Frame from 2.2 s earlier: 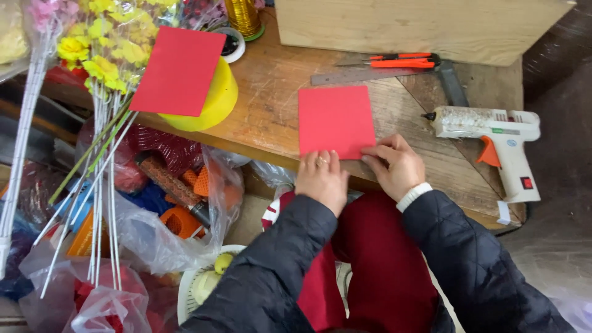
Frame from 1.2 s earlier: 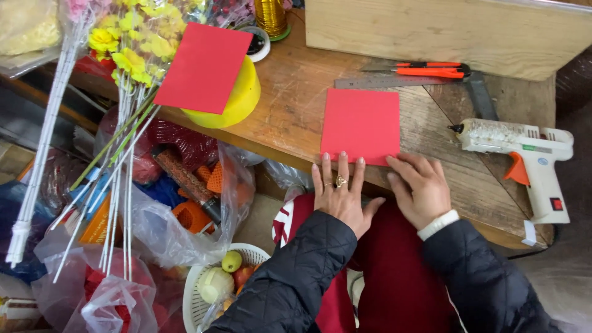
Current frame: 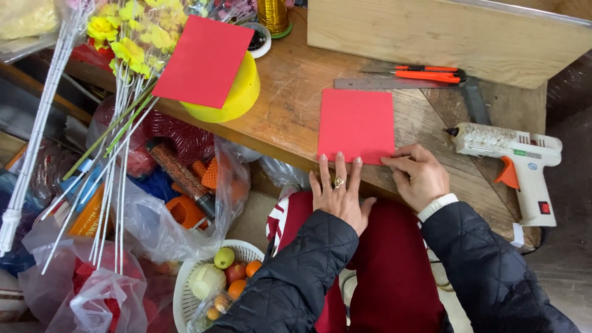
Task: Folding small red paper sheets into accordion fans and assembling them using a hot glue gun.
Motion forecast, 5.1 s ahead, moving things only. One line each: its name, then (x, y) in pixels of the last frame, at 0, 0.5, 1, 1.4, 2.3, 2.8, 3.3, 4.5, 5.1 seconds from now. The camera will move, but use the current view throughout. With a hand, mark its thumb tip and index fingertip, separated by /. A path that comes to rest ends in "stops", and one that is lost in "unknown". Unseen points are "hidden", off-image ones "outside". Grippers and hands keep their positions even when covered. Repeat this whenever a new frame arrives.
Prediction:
red paper sheet with pleated edge: (356, 127) (355, 125) (356, 126) (355, 127) (355, 128) (348, 135) (376, 176) outside outside
left hand: (374, 200)/(358, 159) (367, 203)/(357, 159) (371, 203)/(359, 159) (378, 207)/(373, 155) (331, 177)/(307, 167) (322, 153)/(312, 163) (340, 200)/(333, 184) outside outside
right hand: (397, 169)/(383, 160) (362, 183)/(364, 157) (388, 180)/(384, 159) (390, 181)/(386, 160) (389, 182)/(384, 160) (384, 198)/(394, 173) (411, 236)/(417, 225) outside outside

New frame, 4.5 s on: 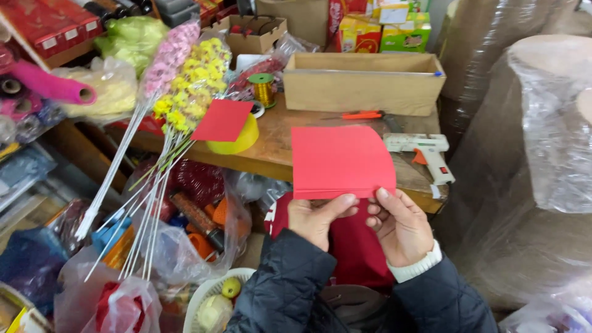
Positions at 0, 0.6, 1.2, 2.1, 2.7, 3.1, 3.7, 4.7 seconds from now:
red paper sheet with pleated edge: (341, 163) (332, 161) (325, 169) (319, 181) (326, 180) (330, 181) (341, 188) (355, 212)
left hand: (358, 197)/(343, 182) (351, 198)/(343, 193) (365, 208)/(359, 197) (358, 204)/(353, 200) (351, 202)/(344, 198) (354, 205)/(346, 201) (359, 204)/(346, 188) (373, 208)/(368, 196)
right hand: (381, 194)/(381, 195) (382, 207)/(387, 186) (373, 211)/(378, 196) (375, 207)/(376, 200) (371, 211)/(372, 205) (367, 213)/(370, 206) stops

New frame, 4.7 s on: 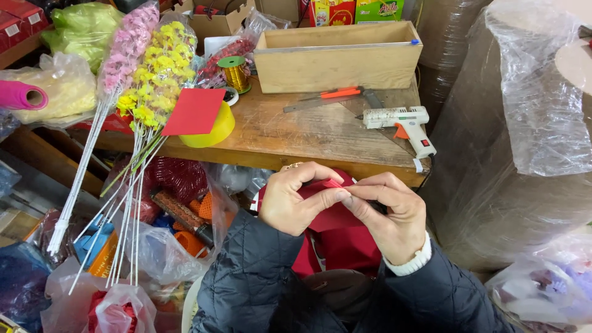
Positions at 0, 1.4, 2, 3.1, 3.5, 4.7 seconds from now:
red paper sheet with pleated edge: (331, 199) (343, 221) (376, 196) (296, 132) (283, 152) (289, 176)
left hand: (349, 193)/(343, 180) (297, 186)/(293, 174) (262, 191)/(259, 193) (327, 193)/(311, 174) (328, 192)/(309, 171) (313, 189)/(309, 182)
right hand: (343, 197)/(346, 190) (385, 171)/(387, 174) (403, 162)/(405, 160) (330, 196)/(338, 176) (328, 195)/(332, 179) (328, 194)/(330, 186)

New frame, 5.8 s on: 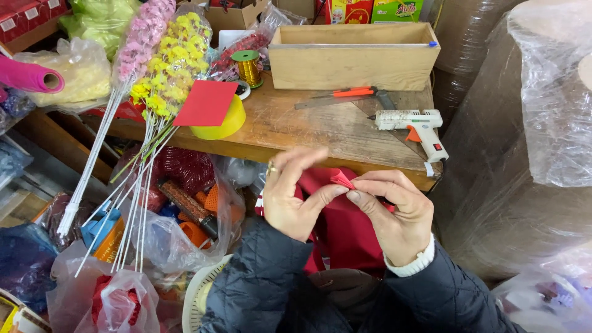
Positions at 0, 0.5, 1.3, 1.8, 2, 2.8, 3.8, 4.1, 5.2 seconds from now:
red paper sheet with pleated edge: (340, 181) (340, 199) (328, 206) (318, 196) (306, 182) (351, 193) (340, 211) (316, 172) (339, 144)
left hand: (345, 184)/(327, 157) (358, 187)/(352, 180) (324, 158)/(319, 155) (282, 150)/(275, 146) (262, 149)/(258, 153) (322, 190)/(328, 193) (321, 204)/(313, 203) (299, 174)/(293, 181) (328, 184)/(316, 181)
right hand: (347, 192)/(352, 183) (351, 190)/(356, 183) (371, 205)/(373, 205) (404, 194)/(405, 194) (420, 188)/(415, 168) (353, 182)/(347, 158) (355, 197)/(358, 184) (348, 199)/(374, 175) (327, 192)/(334, 189)

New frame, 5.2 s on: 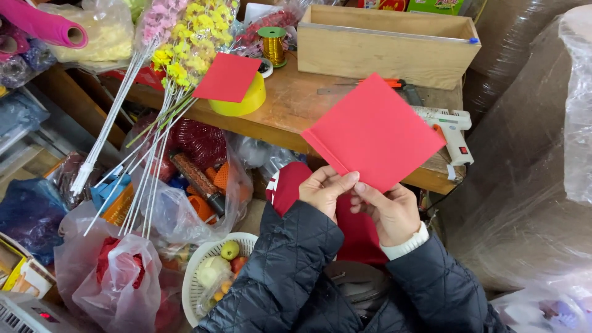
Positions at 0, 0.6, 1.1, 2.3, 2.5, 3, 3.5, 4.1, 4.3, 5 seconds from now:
red paper sheet with pleated edge: (374, 135) (363, 138) (339, 127) (308, 167) (313, 162) (327, 168) (342, 168) (345, 157) (346, 178) (352, 213)
left hand: (355, 176)/(342, 171) (317, 153)/(308, 153) (361, 181)/(353, 179) (375, 200)/(357, 175) (358, 193)/(348, 176) (377, 204)/(361, 179) (365, 197)/(358, 187) (365, 191)/(357, 178) (368, 188)/(350, 125) (366, 193)/(363, 183)
right hand: (355, 184)/(362, 182) (356, 195)/(365, 186) (374, 187)/(386, 175) (382, 199)/(384, 188) (386, 198)/(390, 188) (378, 200)/(380, 192) (376, 204)/(378, 192) (377, 204)/(378, 195) (379, 208)/(381, 201) (381, 211)/(380, 200)

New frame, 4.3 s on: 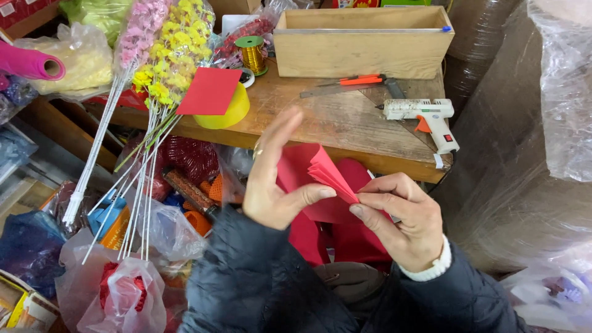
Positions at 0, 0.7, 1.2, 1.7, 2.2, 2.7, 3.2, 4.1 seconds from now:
red paper sheet with pleated edge: (319, 179) (327, 213) (333, 226) (333, 223) (333, 226) (327, 216) (358, 212) (319, 134)
left hand: (336, 188)/(312, 128) (337, 192)/(334, 183) (342, 196)/(338, 191) (353, 188)/(347, 186) (348, 183)/(343, 179) (311, 174)/(306, 175) (329, 198)/(331, 187) (297, 174)/(295, 164)
right hand: (354, 205)/(355, 198) (355, 208)/(353, 197) (349, 211)/(349, 206) (348, 204)/(349, 202) (350, 211)/(354, 212) (391, 211)/(394, 215) (392, 173)/(395, 174) (392, 164)/(390, 165)

